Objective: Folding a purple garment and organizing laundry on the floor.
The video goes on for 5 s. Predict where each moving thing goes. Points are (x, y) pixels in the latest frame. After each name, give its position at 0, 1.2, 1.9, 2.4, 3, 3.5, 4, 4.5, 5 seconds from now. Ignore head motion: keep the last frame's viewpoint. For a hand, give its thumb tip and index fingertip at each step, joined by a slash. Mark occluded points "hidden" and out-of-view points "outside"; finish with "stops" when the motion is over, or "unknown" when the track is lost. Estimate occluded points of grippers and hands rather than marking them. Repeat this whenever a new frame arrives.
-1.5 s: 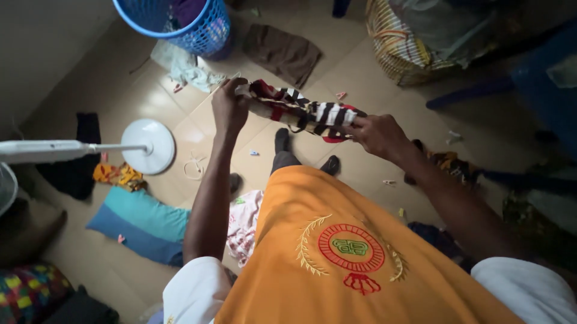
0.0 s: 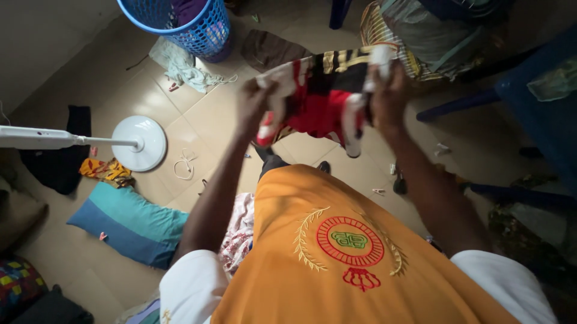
red, black and white striped garment: (317, 97) (333, 83) (299, 104) (305, 98) (326, 108) (300, 114) (301, 96) (291, 107) (269, 83)
left hand: (274, 83)/(274, 82) (280, 22)/(277, 6) (271, 101)/(256, 84) (270, 93)/(267, 84) (294, 107)/(298, 102) (271, 98)/(276, 103) (276, 120)/(249, 62) (263, 114)/(263, 94) (240, 72)/(243, 77)
right hand: (374, 66)/(380, 60) (349, 94)/(349, 79) (326, 102)/(331, 84) (334, 102)/(341, 89) (381, 74)/(364, 77) (332, 108)/(333, 105) (321, 120)/(365, 63) (330, 120)/(334, 108) (307, 87)/(316, 78)

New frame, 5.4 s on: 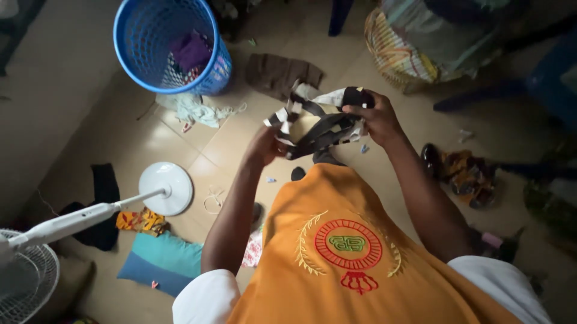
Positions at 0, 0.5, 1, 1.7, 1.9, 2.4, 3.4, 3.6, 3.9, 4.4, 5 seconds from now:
red, black and white striped garment: (317, 121) (332, 27) outside outside outside outside outside stops
left hand: (277, 122)/(282, 123) (310, 51)/(307, 40) outside outside outside outside outside outside outside outside outside
right hand: (346, 110)/(348, 97) (375, 29)/outside outside outside outside outside outside outside outside outside outside

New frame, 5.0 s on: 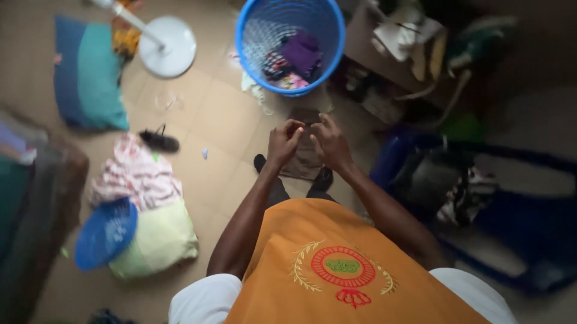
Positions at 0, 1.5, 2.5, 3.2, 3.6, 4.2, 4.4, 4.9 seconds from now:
left hand: (301, 128)/(302, 125) (108, 248)/(109, 244) outside outside outside outside outside outside
right hand: (312, 137)/(314, 127) (116, 236)/(103, 236) (105, 323)/outside outside outside outside outside outside

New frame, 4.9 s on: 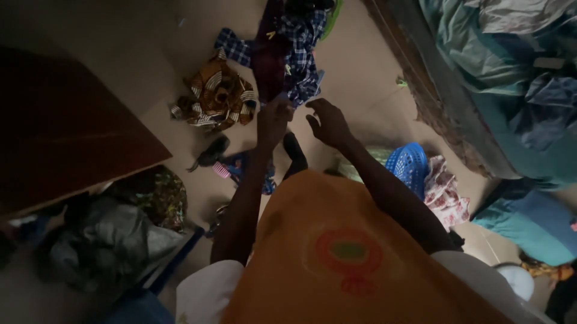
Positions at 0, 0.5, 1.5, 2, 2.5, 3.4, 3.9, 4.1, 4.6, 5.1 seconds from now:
pink clothespin: hidden hidden (311, 58) (314, 56) (316, 45) (346, 34) (330, 62) (338, 72) (368, 134) (394, 193)
left hand: (291, 106)/(291, 107) (308, 66)/(308, 60) (303, 60)/(309, 53) (304, 62)/(308, 55) (316, 36)/(314, 33) (338, 40)/(343, 31) (327, 60)/(332, 58) (334, 69)/(340, 66) (365, 130)/(376, 129) (389, 189)/(398, 189)
right hand: (308, 118)/(308, 105) (329, 77)/(329, 68) (311, 63)/(313, 67) (314, 55)/(316, 59) (313, 48)/(315, 55) (342, 30)/(349, 29) (326, 64)/(336, 60) (331, 79)/(345, 71) (359, 137)/(374, 136) (386, 199)/(403, 198)

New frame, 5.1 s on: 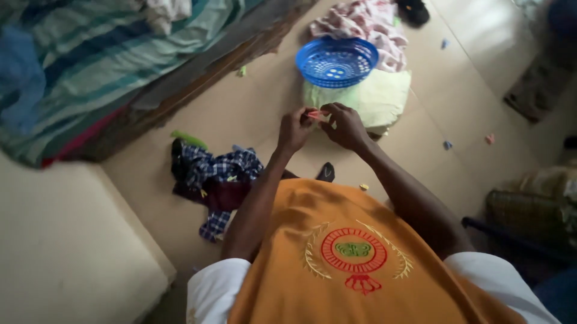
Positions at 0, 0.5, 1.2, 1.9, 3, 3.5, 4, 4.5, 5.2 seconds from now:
pink clothespin: (317, 116) (362, 102) (412, 136) (477, 182) outside outside outside outside outside
left hand: (315, 119)/(314, 111) (357, 103)/(362, 95) (404, 133)/(414, 129) (466, 178)/(476, 177) outside outside outside outside outside
right hand: (323, 125)/(321, 109) (363, 110)/(370, 98) (404, 141)/(418, 137) (471, 188)/(491, 187) outside outside outside outside outside

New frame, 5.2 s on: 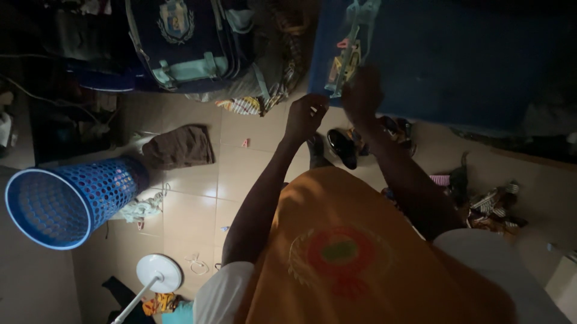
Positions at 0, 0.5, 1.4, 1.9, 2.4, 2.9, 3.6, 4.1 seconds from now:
left hand: (327, 106)/(328, 99) (329, 120)/(331, 102) (307, 209)/(315, 201) (369, 247)/(376, 245) (430, 290)/(434, 284) (471, 323)/(476, 320) outside outside
right hand: (347, 84)/(356, 70) (329, 120)/(333, 104) (306, 221)/(313, 211) (370, 261)/(383, 257) (426, 304)/(450, 309) outside outside outside

